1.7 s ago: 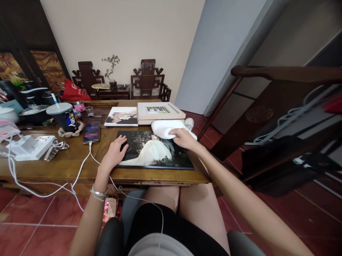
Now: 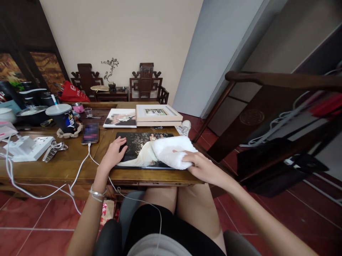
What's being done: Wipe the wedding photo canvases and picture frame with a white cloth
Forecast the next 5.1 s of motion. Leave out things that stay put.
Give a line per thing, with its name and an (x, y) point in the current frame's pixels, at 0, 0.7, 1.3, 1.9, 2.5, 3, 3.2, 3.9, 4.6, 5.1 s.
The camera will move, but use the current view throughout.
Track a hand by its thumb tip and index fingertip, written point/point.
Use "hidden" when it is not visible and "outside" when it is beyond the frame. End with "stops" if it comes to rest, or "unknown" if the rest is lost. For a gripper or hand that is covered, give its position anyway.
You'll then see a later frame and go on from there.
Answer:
white folded cloth: (175, 151) (175, 143) (170, 134) (187, 169) (168, 130) (186, 169) (177, 155) (175, 158) (155, 130) (165, 165)
right hand: (192, 166)/(179, 167) (182, 159)/(168, 156) (176, 148)/(164, 145) (200, 193)/(181, 193) (175, 140)/(164, 140) (201, 194)/(179, 192) (187, 174)/(169, 170) (181, 179)/(162, 175) (156, 140)/(145, 138) (172, 188)/(153, 187)

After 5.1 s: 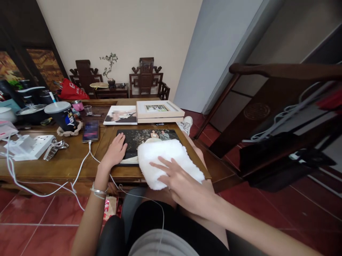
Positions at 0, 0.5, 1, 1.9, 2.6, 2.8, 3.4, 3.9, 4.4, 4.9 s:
white folded cloth: (167, 162) (153, 130) (158, 162) (157, 159) (143, 150) (152, 158) (132, 128) (167, 126) (184, 156) (173, 132)
left hand: (127, 144)/(126, 136) (126, 144)/(126, 136) (126, 143)/(126, 136) (126, 144)/(126, 136) (124, 135)/(126, 130) (127, 138)/(127, 133) (130, 144)/(130, 138) stops
right hand: (175, 185)/(155, 184) (151, 140)/(139, 135) (164, 184)/(144, 183) (167, 180)/(147, 180) (149, 168)/(133, 172) (167, 176)/(150, 181) (129, 134)/(120, 134) (171, 136)/(162, 137) (197, 177)/(177, 176) (180, 144)/(168, 145)

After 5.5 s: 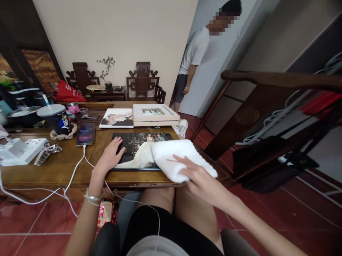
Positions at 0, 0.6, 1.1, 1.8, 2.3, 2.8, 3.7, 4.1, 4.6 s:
white folded cloth: (181, 159) (168, 132) (183, 163) (166, 133) (175, 168) (160, 134) (158, 130) (165, 160) (150, 136)
right hand: (192, 180)/(174, 178) (172, 145)/(161, 144) (191, 188)/(173, 184) (166, 145)/(155, 142) (181, 194)/(164, 193) (161, 146)/(149, 143) (158, 140)/(148, 140) (169, 181)/(151, 178) (151, 148)/(139, 145)

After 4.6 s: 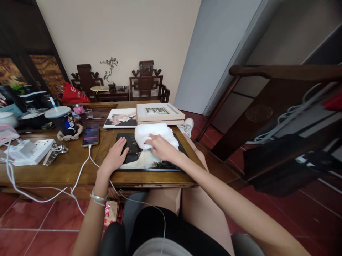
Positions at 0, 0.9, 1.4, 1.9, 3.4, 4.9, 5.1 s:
white folded cloth: (155, 136) (155, 144) (154, 146) (152, 147) (146, 140) (135, 130) (151, 130)
left hand: (128, 148)/(128, 140) (127, 147)/(128, 140) (127, 147)/(127, 140) (127, 147)/(128, 140) (123, 140)/(125, 133) (129, 147)/(131, 141) (129, 147)/(129, 141)
right hand: (156, 148)/(144, 145) (157, 159)/(143, 155) (154, 161)/(140, 157) (153, 163)/(138, 160) (141, 153)/(131, 148) (132, 138)/(123, 138) (152, 139)/(142, 138)

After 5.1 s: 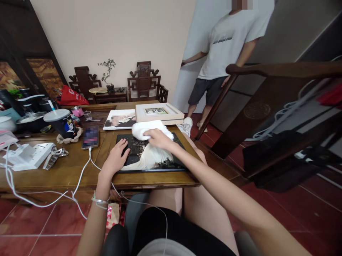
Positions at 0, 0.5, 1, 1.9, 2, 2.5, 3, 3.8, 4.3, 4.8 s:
white folded cloth: (151, 130) (182, 156) (173, 134) (190, 164) (185, 153) (177, 135) (194, 172) (187, 150) (177, 139) (188, 154)
right hand: (152, 139)/(142, 139) (190, 179)/(175, 178) (179, 146)/(167, 147) (202, 189)/(186, 189) (194, 172)/(179, 171) (181, 149)/(168, 147) (206, 199)/(190, 200) (193, 169)/(176, 165) (183, 153)/(168, 151) (193, 174)/(175, 169)

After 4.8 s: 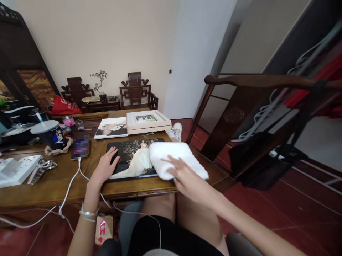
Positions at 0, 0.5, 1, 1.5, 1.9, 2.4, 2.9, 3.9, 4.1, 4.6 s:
white folded cloth: (175, 159) (162, 147) (164, 155) (156, 153) (154, 141) (156, 167) (148, 140) (140, 138) (145, 151) (146, 159)
right hand: (180, 179)/(164, 175) (165, 161)/(152, 159) (167, 172)/(153, 169) (160, 168)/(147, 167) (156, 153)/(145, 153) (163, 188)/(148, 190) (148, 152)/(139, 150) (139, 149)/(129, 147) (144, 166)/(131, 163) (149, 176)/(135, 176)

